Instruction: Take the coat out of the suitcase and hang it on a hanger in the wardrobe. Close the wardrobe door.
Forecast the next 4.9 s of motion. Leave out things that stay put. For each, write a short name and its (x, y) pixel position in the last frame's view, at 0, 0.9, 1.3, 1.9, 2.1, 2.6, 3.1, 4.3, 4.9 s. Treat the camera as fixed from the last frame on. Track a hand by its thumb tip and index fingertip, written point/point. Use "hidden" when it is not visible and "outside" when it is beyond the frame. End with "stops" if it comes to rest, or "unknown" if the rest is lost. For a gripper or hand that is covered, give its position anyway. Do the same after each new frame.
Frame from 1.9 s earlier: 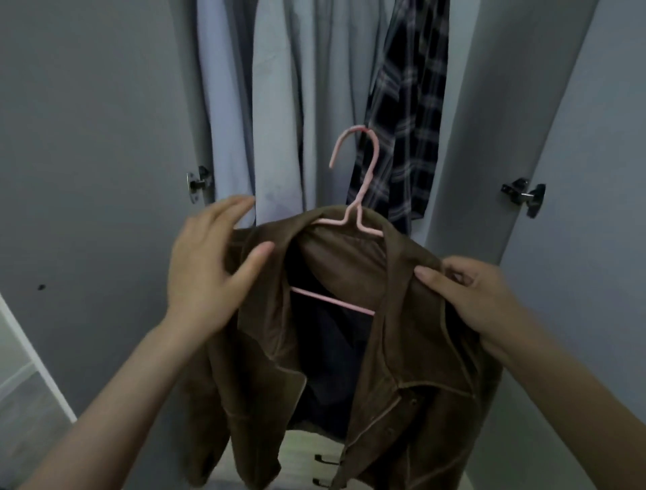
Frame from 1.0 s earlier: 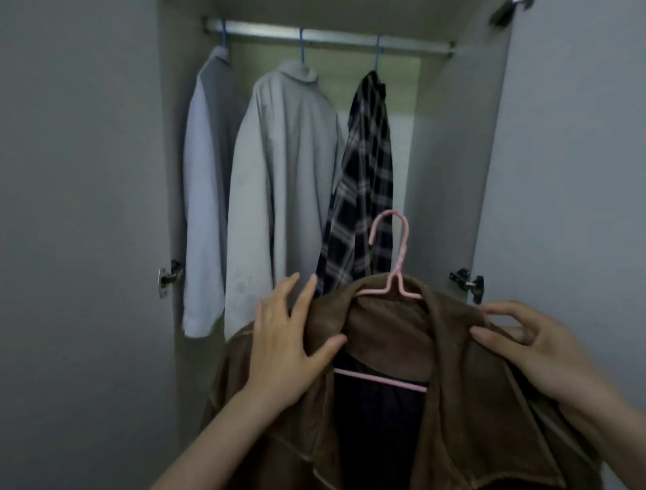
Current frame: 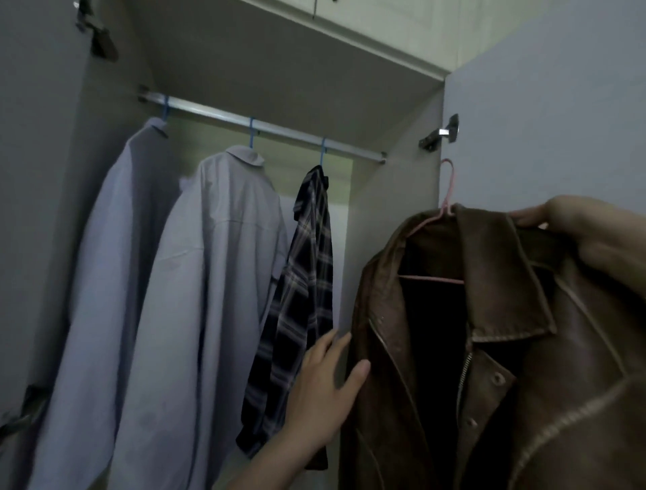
brown leather jacket on pink hanger: (485, 354) (378, 270) (373, 262) (382, 260) (386, 262) (386, 265) (376, 285) (393, 331) (393, 331)
left hand: (369, 358)/(356, 327) (365, 241)/(352, 227) (357, 231)/(346, 210) (349, 230)/(342, 211) (348, 229)/(348, 218) (338, 237)/(341, 229) (315, 254)/(307, 249) (252, 449)/(225, 403) outside
right hand: (544, 238)/(513, 230) (399, 182)/(393, 182) unknown

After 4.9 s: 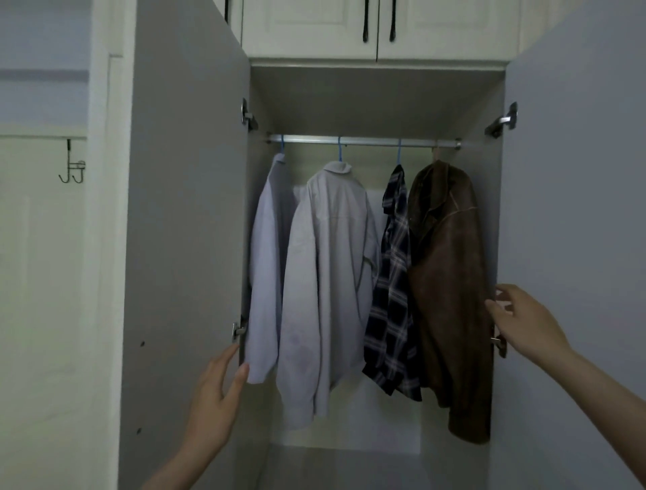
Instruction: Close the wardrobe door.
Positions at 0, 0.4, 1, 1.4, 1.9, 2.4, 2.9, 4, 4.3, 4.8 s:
white wardrobe door: (184, 253) (184, 253) (184, 253) (184, 253) (190, 247) (198, 250) (233, 248) (300, 263) (298, 272) (297, 285)
white wardrobe door: (575, 248) (575, 248) (575, 248) (575, 248) (587, 265) (570, 260) (490, 258) (456, 259) (456, 272) (456, 290)
left hand: (248, 364)/(240, 343) (229, 367)/(200, 351) (189, 352)/(152, 338) (178, 316)/(150, 311) (180, 282)/(164, 286) (195, 295)/(176, 298) (243, 331)/(215, 289) (337, 319)/(330, 290) (341, 314)/(337, 291) (344, 311)/(337, 286)
right hand: (486, 298)/(489, 286) (533, 310)/(549, 290) (630, 321)/outside outside outside (640, 298)/outside (496, 305)/(518, 266) (400, 302)/(407, 273) (390, 294)/(394, 271) (381, 293)/(387, 270)

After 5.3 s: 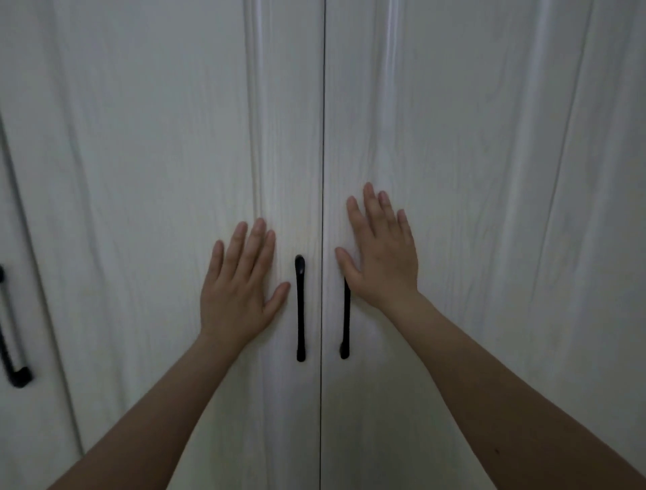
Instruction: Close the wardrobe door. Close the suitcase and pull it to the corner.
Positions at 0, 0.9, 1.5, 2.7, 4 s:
white wardrobe door: (182, 242) (48, 453) hidden hidden hidden
right hand: (340, 246)/(356, 198) outside unknown

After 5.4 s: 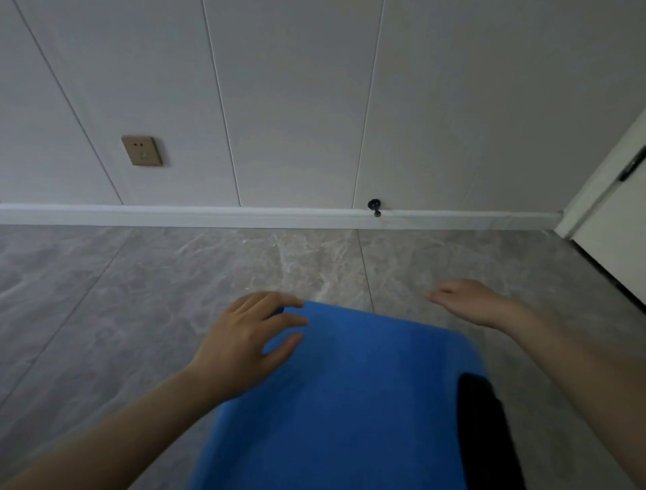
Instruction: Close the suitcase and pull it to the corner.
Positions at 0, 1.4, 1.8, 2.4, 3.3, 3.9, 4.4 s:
blue hard-shell suitcase: (353, 399) (317, 385) (317, 392) (314, 385) (234, 392) (237, 397) (227, 397)
left hand: (299, 331)/(304, 322) (329, 422)/(308, 364) outside/(365, 448) outside/(361, 448) (418, 461)/(412, 425) (399, 448)/(411, 434) (382, 465)/(405, 427)
right hand: (420, 290)/(431, 309) (477, 416)/(453, 402) outside outside outside outside outside

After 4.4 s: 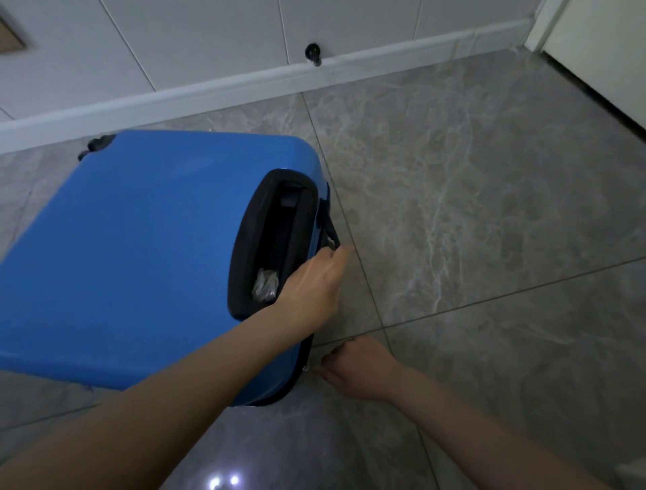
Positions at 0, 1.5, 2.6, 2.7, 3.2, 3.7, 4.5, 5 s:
blue hard-shell suitcase: (172, 263) (100, 248) (61, 247) (68, 247) (96, 239) (94, 238) (112, 265) (172, 235)
left hand: (330, 279)/(349, 243) (218, 263)/(219, 289) (190, 230)/(197, 264) (197, 226)/(206, 260) (229, 221)/(237, 247) (228, 221)/(239, 246) (245, 287)/(236, 316) (184, 347)/(187, 352)
right hand: (316, 361)/(345, 377) (250, 291)/(286, 250) (252, 345)/(250, 311) (229, 394)/(234, 388) (146, 392)/(178, 375) (182, 378)/(199, 382) (337, 212)/(351, 228) (311, 350)/(325, 359)

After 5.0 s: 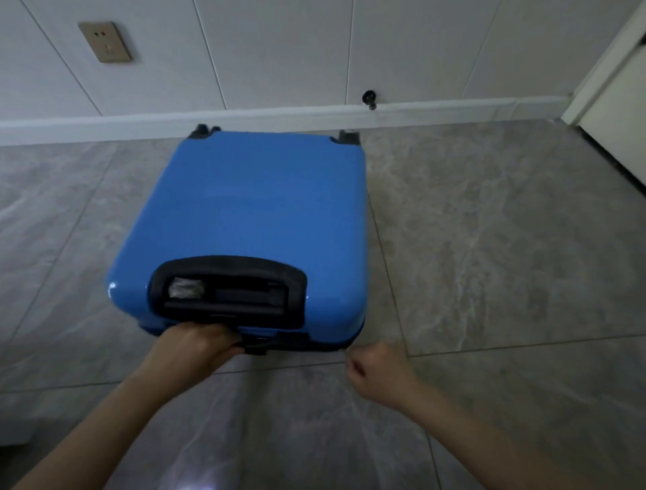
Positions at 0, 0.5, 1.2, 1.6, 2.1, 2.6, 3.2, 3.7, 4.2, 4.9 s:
blue hard-shell suitcase: (247, 237) (279, 224) (274, 224) (282, 233) (250, 236) (231, 245) (235, 256) (257, 226) (272, 227) (274, 244)
left hand: (247, 336)/(239, 343) (233, 277)/(213, 274) (320, 324)/(299, 254) (272, 354)/(268, 278) (151, 263)/(149, 222) (319, 293)/(292, 220) (301, 328)/(286, 243) (199, 311)/(225, 244) (326, 301)/(313, 224) (329, 320)/(316, 239)
right hand: (349, 362)/(359, 373) (293, 377)/(309, 381) (331, 356)/(346, 369) (383, 297)/(393, 308) (328, 370)/(330, 375) (301, 406)/(293, 393) (371, 288)/(382, 303) (383, 320)/(390, 332) (304, 361)/(313, 365) (348, 326)/(369, 341)

